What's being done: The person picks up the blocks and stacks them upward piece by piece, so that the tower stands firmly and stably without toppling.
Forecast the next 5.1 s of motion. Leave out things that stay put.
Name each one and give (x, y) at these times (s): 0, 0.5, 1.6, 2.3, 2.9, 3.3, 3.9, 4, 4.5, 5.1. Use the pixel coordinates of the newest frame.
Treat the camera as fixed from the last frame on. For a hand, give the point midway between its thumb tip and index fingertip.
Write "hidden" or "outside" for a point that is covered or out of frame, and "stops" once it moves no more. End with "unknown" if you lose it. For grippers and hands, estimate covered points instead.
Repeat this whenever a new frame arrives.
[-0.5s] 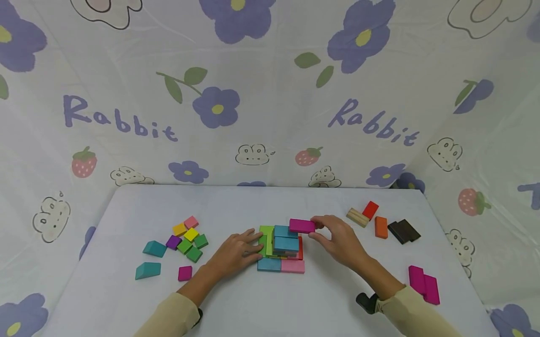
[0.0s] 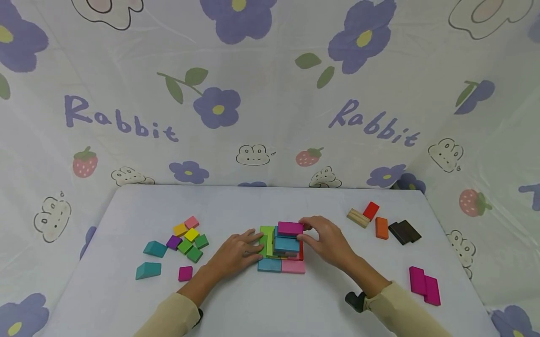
magenta rectangular block: (418, 280) (418, 280) (418, 280) (412, 280) (399, 271) (394, 270) (356, 250) (348, 246) (312, 240) (291, 243)
right hand: (299, 224) (297, 225) (390, 250) (398, 253) (393, 255) (391, 257) (359, 244) (352, 241) (319, 236) (301, 239)

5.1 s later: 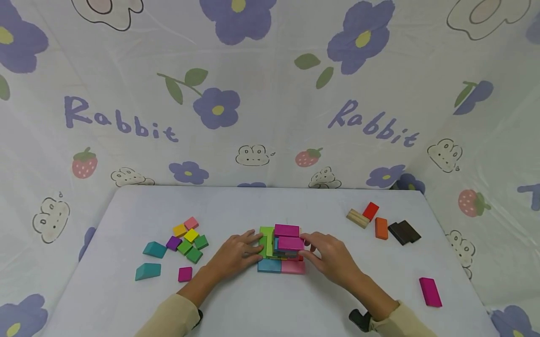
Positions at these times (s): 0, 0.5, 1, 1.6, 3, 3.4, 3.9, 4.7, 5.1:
magenta rectangular block: (430, 291) (430, 291) (430, 291) (430, 291) (417, 280) (400, 270) (355, 241) (300, 225) (287, 229)
right hand: (301, 239) (297, 241) (322, 240) (400, 256) (409, 273) (396, 263) (357, 238) (307, 223) (295, 225)

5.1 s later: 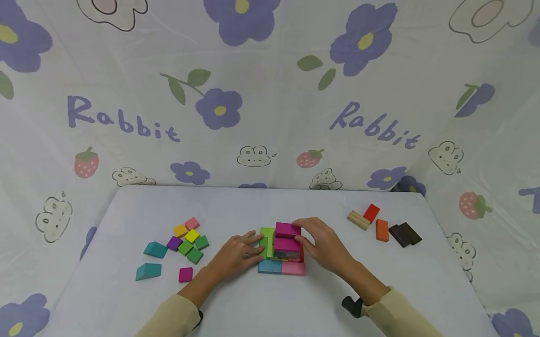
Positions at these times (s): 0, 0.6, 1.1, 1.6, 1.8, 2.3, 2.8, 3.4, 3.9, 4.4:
orange rectangular block: (382, 230) (382, 230) (382, 230) (382, 229) (382, 228) (383, 229) (376, 226) (332, 218) (296, 238) (287, 241)
right hand: (296, 226) (295, 226) (340, 214) (374, 221) (376, 221) (380, 225) (374, 223) (337, 218) (306, 237) (298, 240)

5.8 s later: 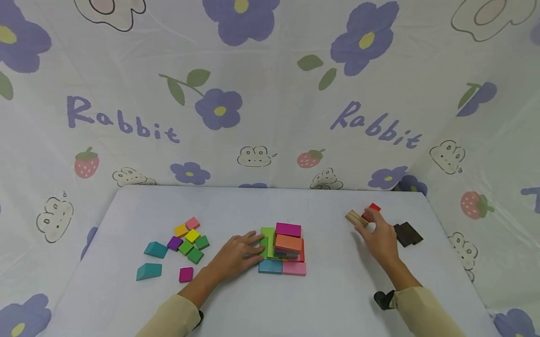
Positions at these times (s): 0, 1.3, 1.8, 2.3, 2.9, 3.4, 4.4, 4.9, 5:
natural wood block: (356, 220) (332, 213) (301, 219) (289, 228) stops
right hand: (357, 213) (336, 211) (310, 216) (298, 223) (305, 220) (349, 207) (368, 207) stops

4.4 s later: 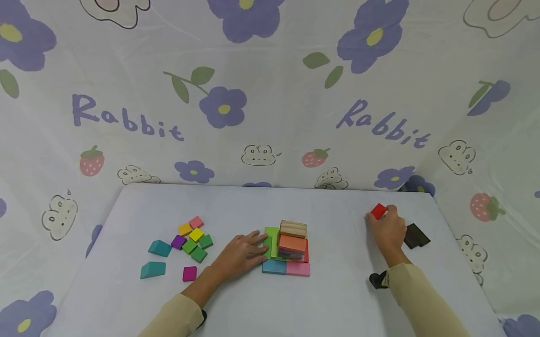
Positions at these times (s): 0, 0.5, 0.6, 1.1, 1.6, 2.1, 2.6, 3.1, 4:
red rectangular block: (379, 212) (378, 211) (378, 211) (355, 209) (327, 218) (305, 233) (291, 242) stops
right hand: (374, 207) (376, 208) (375, 209) (356, 208) (332, 217) (312, 234) (305, 242) (304, 242) (298, 237)

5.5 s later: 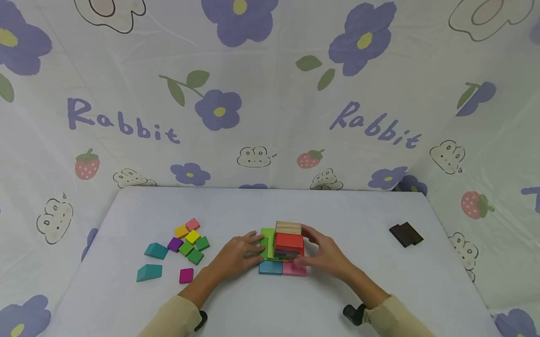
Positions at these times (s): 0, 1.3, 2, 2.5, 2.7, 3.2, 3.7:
small pink square block: (192, 225) (192, 225) (192, 223) (200, 221) (204, 222) (209, 222) (256, 214)
left hand: (270, 246) (204, 217) (204, 216) (212, 216) (216, 217) (220, 215) (262, 209)

